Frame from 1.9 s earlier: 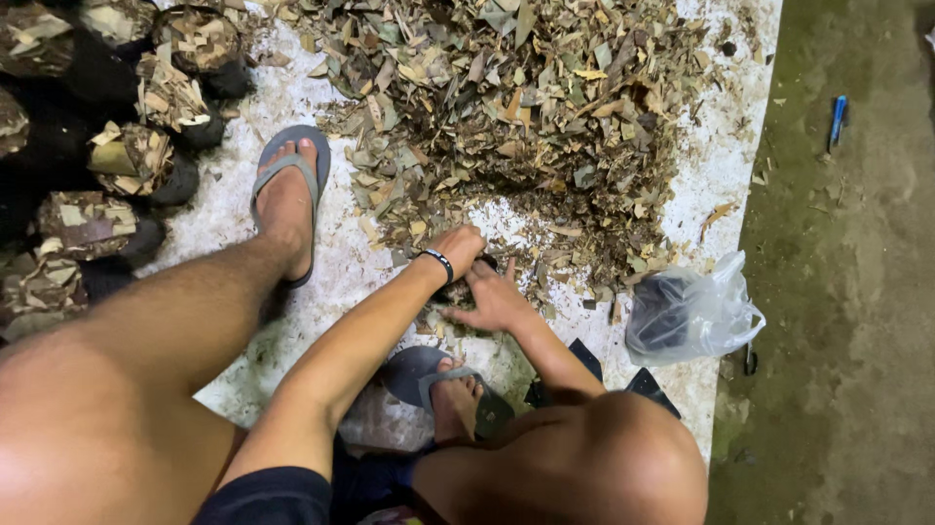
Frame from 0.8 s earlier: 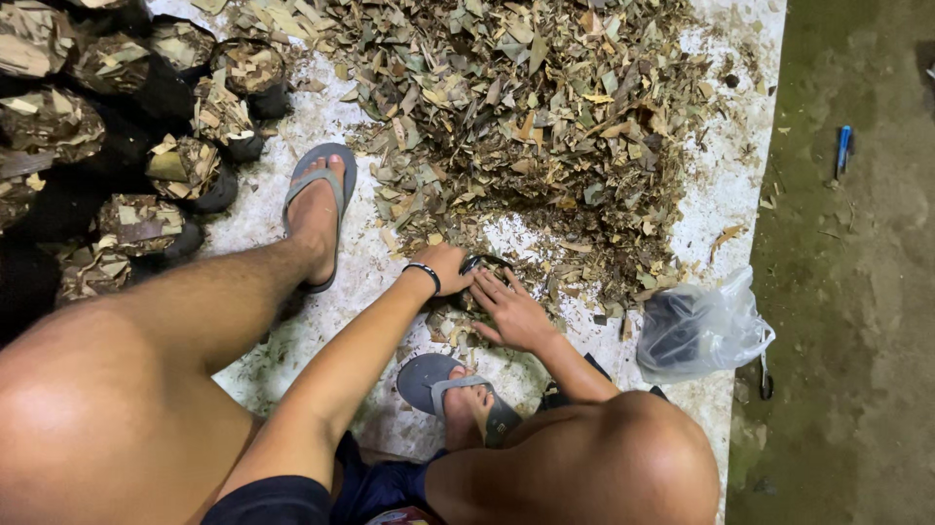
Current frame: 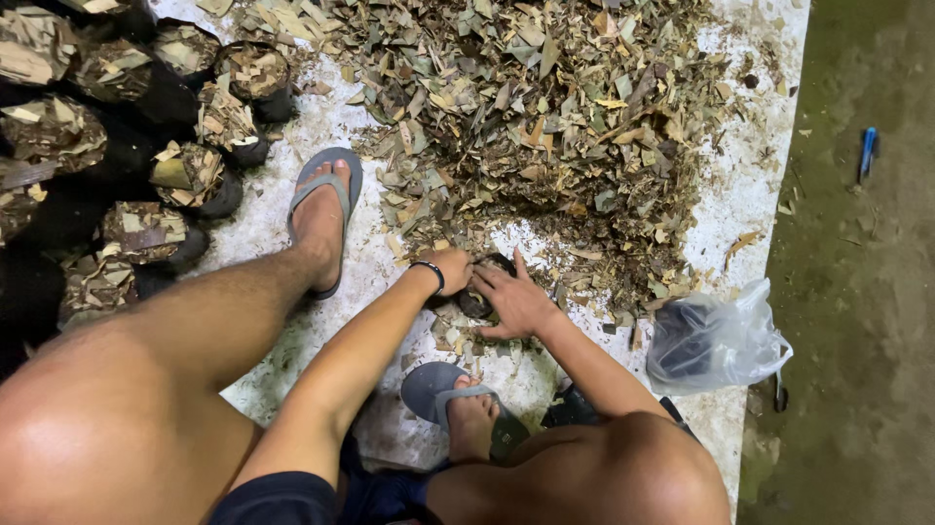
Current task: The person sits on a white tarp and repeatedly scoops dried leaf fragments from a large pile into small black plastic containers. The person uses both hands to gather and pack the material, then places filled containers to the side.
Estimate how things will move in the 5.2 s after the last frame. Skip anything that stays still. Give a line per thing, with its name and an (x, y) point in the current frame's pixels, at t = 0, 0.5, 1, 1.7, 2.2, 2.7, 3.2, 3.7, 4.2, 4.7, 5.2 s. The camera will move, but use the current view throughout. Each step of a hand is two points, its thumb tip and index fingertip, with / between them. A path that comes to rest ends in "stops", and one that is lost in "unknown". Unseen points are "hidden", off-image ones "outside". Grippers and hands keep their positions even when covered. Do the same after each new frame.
small black plastic planting bag: (484, 287) (490, 291) (492, 295) (496, 298) (504, 302) (490, 300) (481, 293) (483, 291) (486, 310) (486, 306) (479, 297)
left hand: (469, 268)/(465, 270) (481, 271)/(482, 246) (490, 289)/(460, 286) (504, 273)/(507, 260) (511, 277)/(513, 273) (488, 284)/(478, 275) (475, 275)/(478, 269) (481, 277)/(482, 256) (479, 293)/(451, 284) (485, 276)/(498, 272) (484, 275)/(497, 265)
right hand: (478, 333)/(476, 271) (482, 323)/(483, 287) (523, 312)/(526, 294) (502, 325)/(524, 294) (478, 321)/(511, 285) (487, 317)/(506, 281) (474, 325)/(482, 280) (507, 309)/(510, 290) (521, 297)/(526, 277) (490, 342)/(505, 307) (464, 329)/(482, 292)

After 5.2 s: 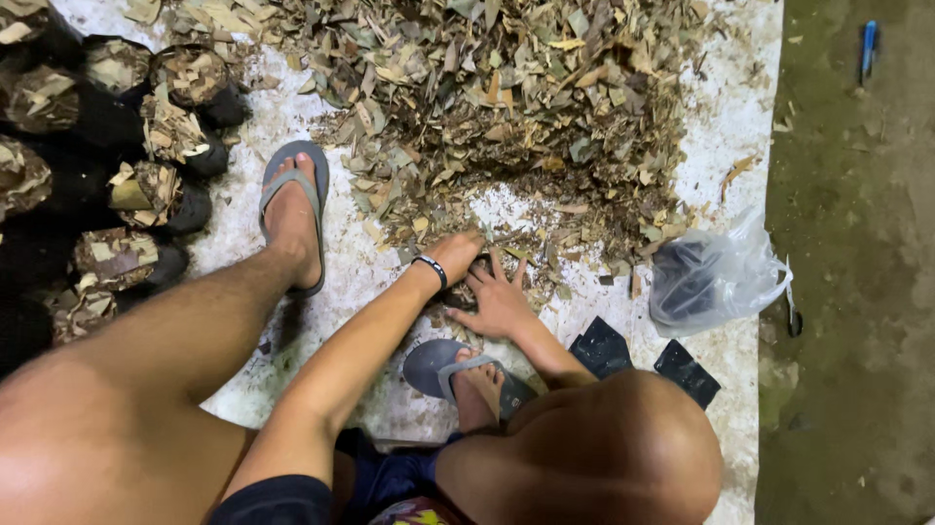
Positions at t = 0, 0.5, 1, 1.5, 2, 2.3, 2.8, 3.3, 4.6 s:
small black plastic planting bag: (463, 283) (469, 292) (469, 283) (482, 281) (474, 276) (472, 280) (468, 271) (450, 274) (457, 281)
handful of dried leaf fragments: hidden hidden hidden (557, 191) (557, 238) (529, 244) (542, 245) (456, 259) hidden
left hand: (467, 259)/(479, 248) (478, 273)/(469, 261) (461, 253)/(462, 252) (470, 259)/(463, 254) (484, 247)/(474, 242) (477, 256)/(477, 249) (459, 244)/(455, 242) (443, 256)/(442, 247) (449, 253)/(453, 250)
right hand: (449, 317)/(466, 277) (499, 316)/(510, 289) (526, 276)/(526, 251) (525, 206)/(553, 182) (554, 246)/(552, 211) (511, 278)/(518, 228) (531, 248)/(530, 235) (472, 293)/(449, 253) (453, 319)/(462, 277)

